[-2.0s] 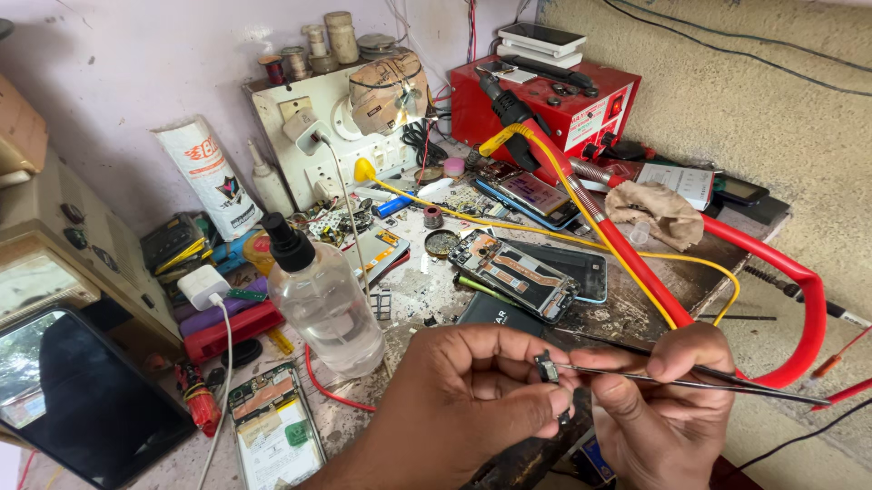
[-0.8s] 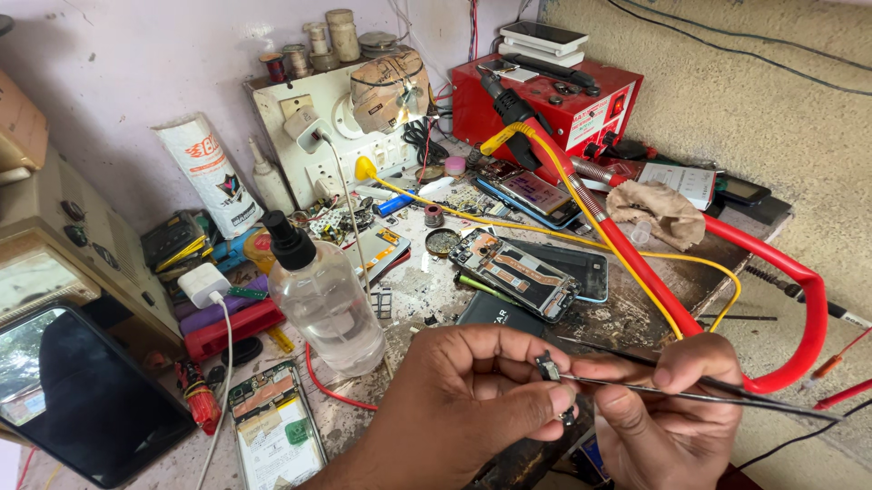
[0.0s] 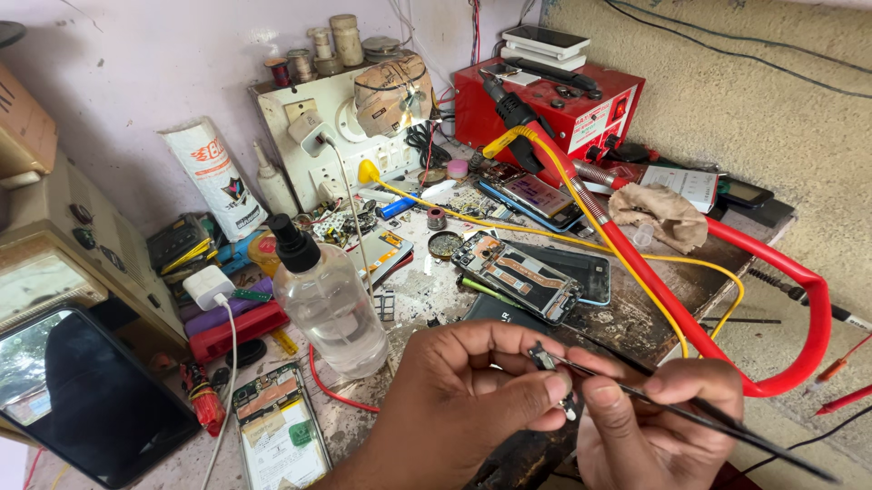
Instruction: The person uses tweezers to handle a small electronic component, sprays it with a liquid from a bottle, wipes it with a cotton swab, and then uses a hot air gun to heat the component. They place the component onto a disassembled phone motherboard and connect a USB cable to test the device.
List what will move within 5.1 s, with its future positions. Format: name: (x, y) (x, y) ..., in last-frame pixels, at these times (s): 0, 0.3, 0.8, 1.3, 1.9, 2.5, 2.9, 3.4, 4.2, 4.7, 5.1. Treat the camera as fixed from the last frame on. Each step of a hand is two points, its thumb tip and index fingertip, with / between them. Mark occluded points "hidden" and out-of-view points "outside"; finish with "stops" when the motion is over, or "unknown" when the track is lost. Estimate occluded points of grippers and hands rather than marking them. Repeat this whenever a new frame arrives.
left hand: (553, 386)/(559, 360) (560, 390)/(562, 368) (559, 393)/(563, 373) (551, 385)/(554, 365) (554, 388)/(559, 367) (557, 394)/(562, 373) (557, 400)/(564, 380) (554, 402)/(559, 386) (552, 390)/(554, 372) stops
right hand: (603, 386)/(658, 399) (615, 389)/(665, 397) (607, 389)/(662, 399) (598, 386)/(653, 390) (607, 389)/(655, 395) (612, 392)/(660, 399) (615, 393)/(670, 377) (611, 394)/(669, 383) (607, 390)/(656, 396) stops

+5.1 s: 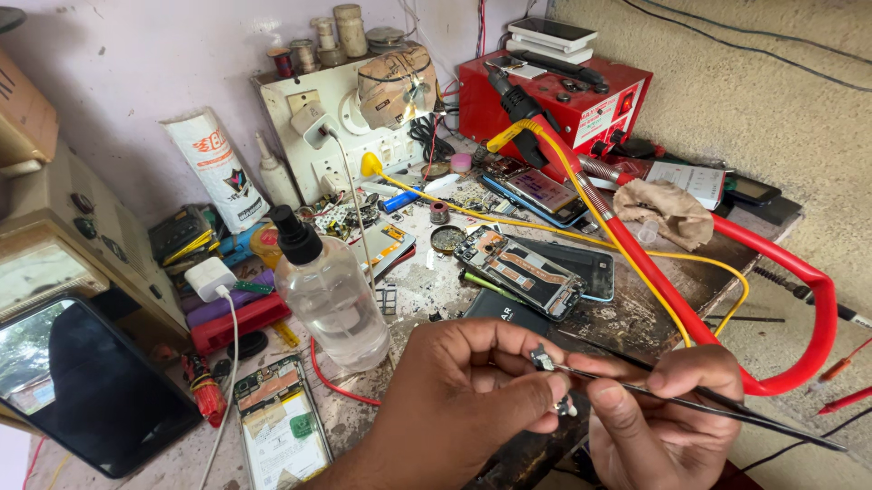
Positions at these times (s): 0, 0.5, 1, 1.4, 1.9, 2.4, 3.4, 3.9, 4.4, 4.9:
small black circuit board: (550, 373) (547, 368) (550, 372) (551, 368) (550, 370) (554, 371) (556, 374) (550, 357) (548, 348) (552, 324)
long black tweezers: (699, 404) (692, 392) (688, 393) (688, 395) (693, 399) (710, 413) (718, 412) (697, 373) (674, 375) (662, 331)
left hand: (558, 388)/(560, 370) (554, 378)/(553, 363) (553, 382)/(557, 365) (551, 379)/(559, 360) (555, 383)/(561, 362) (559, 389)/(571, 363) (558, 390)/(566, 370) (551, 374)/(562, 353) (551, 358)/(545, 345) (530, 352)/(538, 340)
right hand: (608, 382)/(658, 387) (605, 377)/(660, 369) (604, 387)/(656, 375) (604, 387)/(652, 376) (611, 381)/(660, 382) (622, 389)/(672, 394) (621, 389)/(676, 386) (629, 363)/(660, 358) (582, 355)/(639, 345) (573, 338)/(627, 306)

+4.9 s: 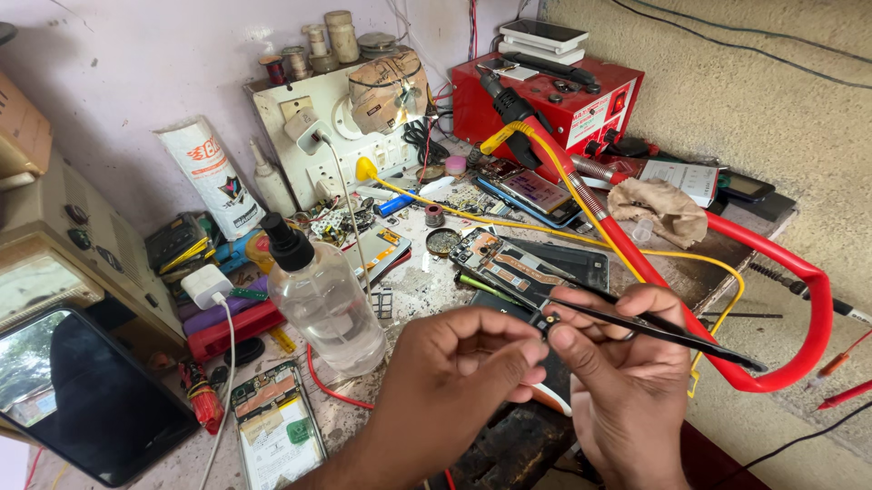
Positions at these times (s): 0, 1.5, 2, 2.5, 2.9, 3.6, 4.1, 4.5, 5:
small black circuit board: (545, 324) (519, 327) stops
long black tweezers: (654, 329) (674, 392) (673, 391) (667, 389) (679, 396) (673, 406) (672, 399) (669, 387) (672, 394)
left hand: (523, 353)/(531, 340) (519, 348)/(523, 289) (519, 347)/(522, 291) (519, 348)/(523, 290) (525, 351)/(529, 294) (519, 348)/(525, 294) stops
right hand: (567, 338)/(619, 305) (576, 374)/(629, 366) (582, 371)/(634, 358) (580, 373)/(630, 366) (584, 373)/(634, 377) (580, 379)/(632, 380) (579, 377)/(627, 377) (577, 372)/(626, 362) (580, 371)/(627, 366)

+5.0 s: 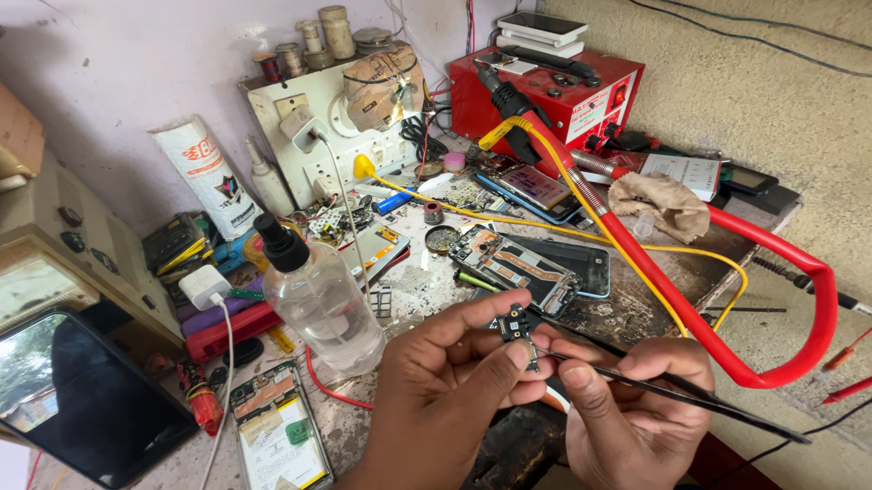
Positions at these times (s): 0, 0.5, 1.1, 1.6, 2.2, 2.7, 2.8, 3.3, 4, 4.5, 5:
small black circuit board: (516, 329) (516, 327) (518, 329) (518, 331) (514, 329) (488, 316) (478, 310) (438, 305) (425, 287) (416, 275) (321, 216)
long black tweezers: (672, 392) (677, 401) (680, 396) (672, 392) (659, 376) (617, 290) (588, 262) (560, 257) (533, 256) stops
clear spray bottle with black nozzle: (319, 302) (319, 302) (319, 302) (319, 302) (319, 302) (319, 302) (319, 302) (319, 302) (319, 302) (519, 117) (436, 316)
left hand: (519, 349)/(523, 298) (516, 347)/(521, 295) (519, 348)/(526, 297) (522, 350)/(529, 296) (517, 348)/(524, 296) (495, 327)/(498, 294) (482, 323)/(483, 293) (453, 307)/(443, 292) (411, 299)/(423, 272) (435, 278)/(427, 266) (338, 224)/(318, 210)
right hand: (578, 369)/(626, 364) (584, 372)/(634, 371) (589, 381)/(636, 371) (579, 371)/(632, 365) (575, 368)/(623, 354) (580, 312)/(621, 261) (573, 305)/(598, 258) (552, 288)/(566, 279) (232, 357)/(224, 210) (412, 142)/(496, 15) (353, 333)/(372, 197)

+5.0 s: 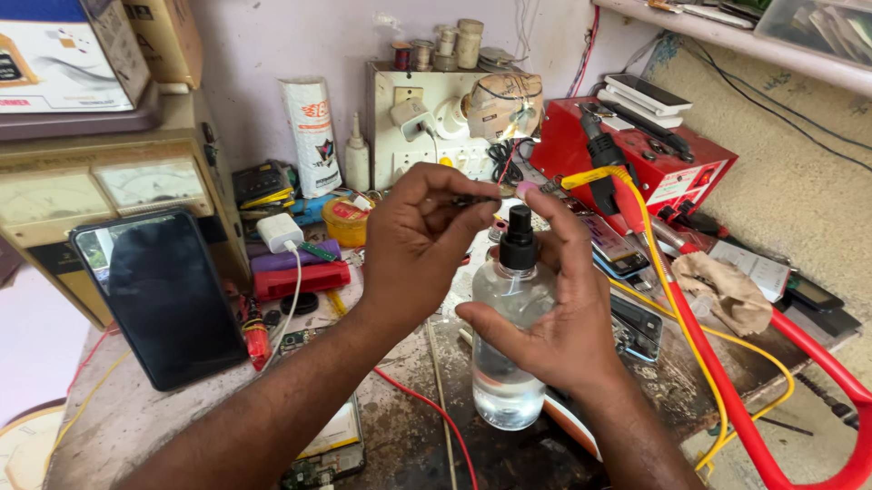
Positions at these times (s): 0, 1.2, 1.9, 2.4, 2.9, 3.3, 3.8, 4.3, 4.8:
small black circuit board: (470, 200) (494, 226) (490, 227) (494, 230) (379, 130) (483, 198) (533, 311) (537, 313) (528, 319)
clear spray bottle with black nozzle: (512, 327) (500, 334) (491, 335) (491, 336) (444, 292) (428, 284) (408, 273) stops
orange and white toothbrush: (565, 415) (565, 415) (565, 415) (565, 415) (565, 415) (565, 415) (533, 383) (589, 373) (554, 368)
left hand: (483, 212)/(469, 194) (494, 237)/(502, 171) (488, 231)/(477, 197) (493, 236)/(482, 204) (405, 131)/(383, 106) (509, 209)/(502, 176) (552, 319)/(552, 308) (546, 318)/(544, 307) (544, 319)/(535, 307)
right hand: (465, 314)/(531, 198) (487, 308)/(527, 208) (472, 305)/(513, 209) (476, 304)/(517, 211) (421, 251)/(489, 153) (373, 282)/(394, 228) (527, 394)/(528, 374) (603, 407)/(613, 365) (573, 394)/(578, 356)

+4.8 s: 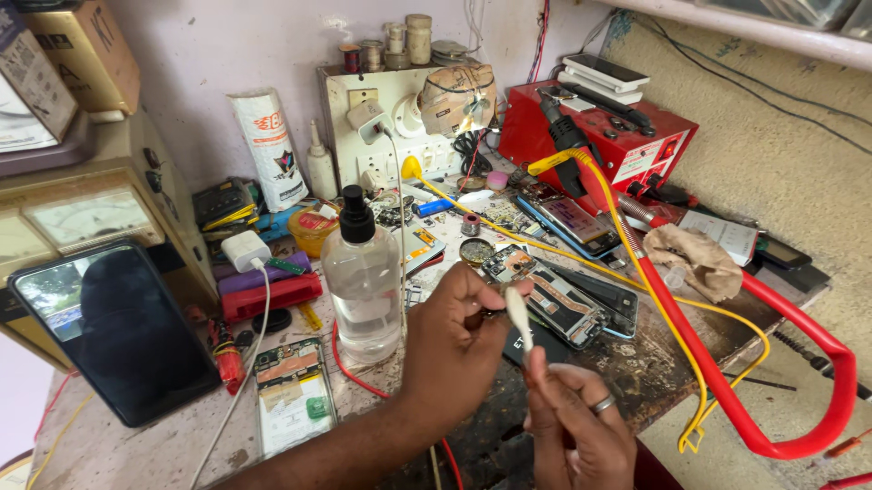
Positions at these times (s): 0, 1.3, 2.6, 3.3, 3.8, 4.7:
small black circuit board: (490, 313) (504, 313) (503, 317) (494, 317) (511, 319) (504, 317)
orange and white toothbrush: (529, 357) (554, 347) (552, 355) (539, 374) (557, 365) (554, 366)
right hand: (545, 381)/(544, 343) (550, 377)/(553, 340) (550, 390)/(549, 355) (552, 401)/(549, 358) (567, 388)/(572, 353) (561, 394)/(568, 357)

